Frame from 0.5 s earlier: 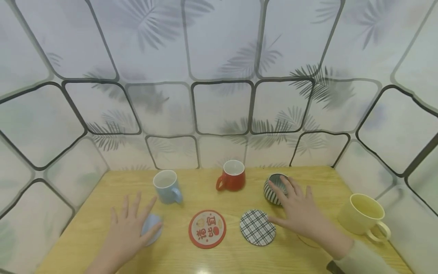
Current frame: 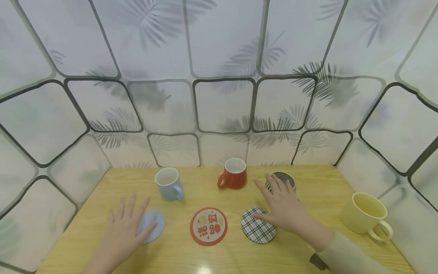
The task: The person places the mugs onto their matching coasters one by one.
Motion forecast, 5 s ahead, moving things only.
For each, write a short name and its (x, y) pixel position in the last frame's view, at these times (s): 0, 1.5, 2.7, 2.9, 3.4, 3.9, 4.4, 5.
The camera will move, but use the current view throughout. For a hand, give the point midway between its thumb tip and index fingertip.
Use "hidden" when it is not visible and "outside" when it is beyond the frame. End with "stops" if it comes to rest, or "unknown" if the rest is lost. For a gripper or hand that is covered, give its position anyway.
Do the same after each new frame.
left hand: (155, 210) (140, 220) (141, 229) stops
right hand: (254, 196) (223, 195) (204, 194) (200, 196) (192, 195) (185, 195) (183, 194) (179, 198)

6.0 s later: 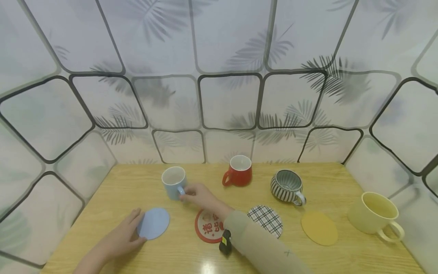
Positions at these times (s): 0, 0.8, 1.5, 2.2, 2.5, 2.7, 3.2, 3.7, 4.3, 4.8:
light blue mug: (174, 183) (178, 184) (179, 186) (173, 189) (170, 192) (168, 194) (164, 200) (157, 206) (153, 209) (151, 212)
right hand: (179, 198) (176, 201) (173, 203) (166, 208) (162, 211) (160, 214) (156, 221) (149, 228) (145, 232) (142, 238)

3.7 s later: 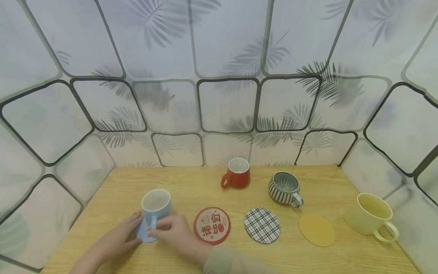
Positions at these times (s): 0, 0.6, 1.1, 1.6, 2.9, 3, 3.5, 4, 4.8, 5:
light blue mug: (157, 208) (152, 211) (150, 215) stops
left hand: (143, 226) (146, 228) (146, 228) (145, 228) (146, 229) (147, 228) (144, 226) (132, 223) (134, 209) (137, 207)
right hand: (148, 230) (144, 234) (141, 240) (138, 238) (140, 240) (141, 240) (148, 232) (159, 218) (182, 194) (186, 191)

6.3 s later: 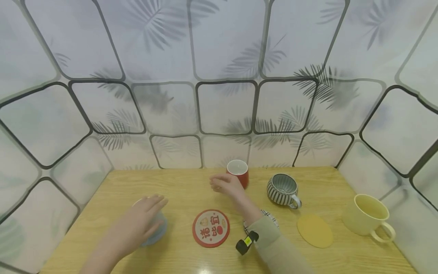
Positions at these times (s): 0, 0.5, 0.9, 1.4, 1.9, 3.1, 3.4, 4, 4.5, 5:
left hand: (166, 210) (177, 216) (184, 219) (190, 225) (192, 226) (199, 227) unknown
right hand: (212, 179) (221, 179) (224, 179) (226, 183) (226, 185) (224, 183) stops

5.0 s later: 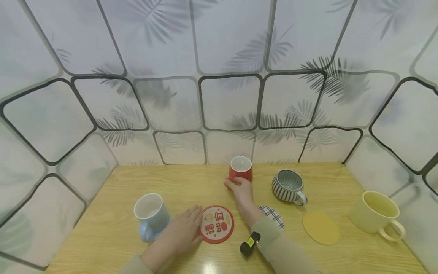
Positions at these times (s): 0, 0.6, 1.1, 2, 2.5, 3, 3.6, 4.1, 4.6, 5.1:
red mug: (241, 170) (241, 171) (240, 173) (234, 173) (231, 178) (228, 183) (226, 192) (224, 198) (222, 203) (218, 206)
right hand: (225, 179) (227, 181) (227, 182) (222, 187) (220, 193) (218, 199) (216, 210) (215, 218) (212, 224) (209, 227)

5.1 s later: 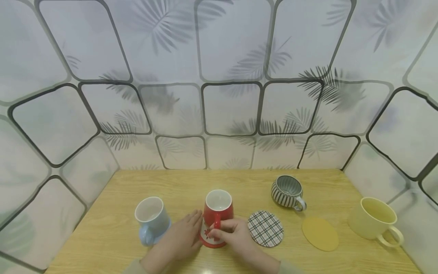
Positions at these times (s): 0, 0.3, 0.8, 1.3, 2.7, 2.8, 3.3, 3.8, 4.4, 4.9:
left hand: (203, 228) (204, 227) (204, 226) (203, 226) (205, 226) (205, 226) (202, 225) (201, 225) (195, 221) (192, 215)
right hand: (209, 230) (207, 233) (206, 235) (205, 239) (207, 241) (208, 242) (210, 242) (215, 240) (225, 231) (235, 220)

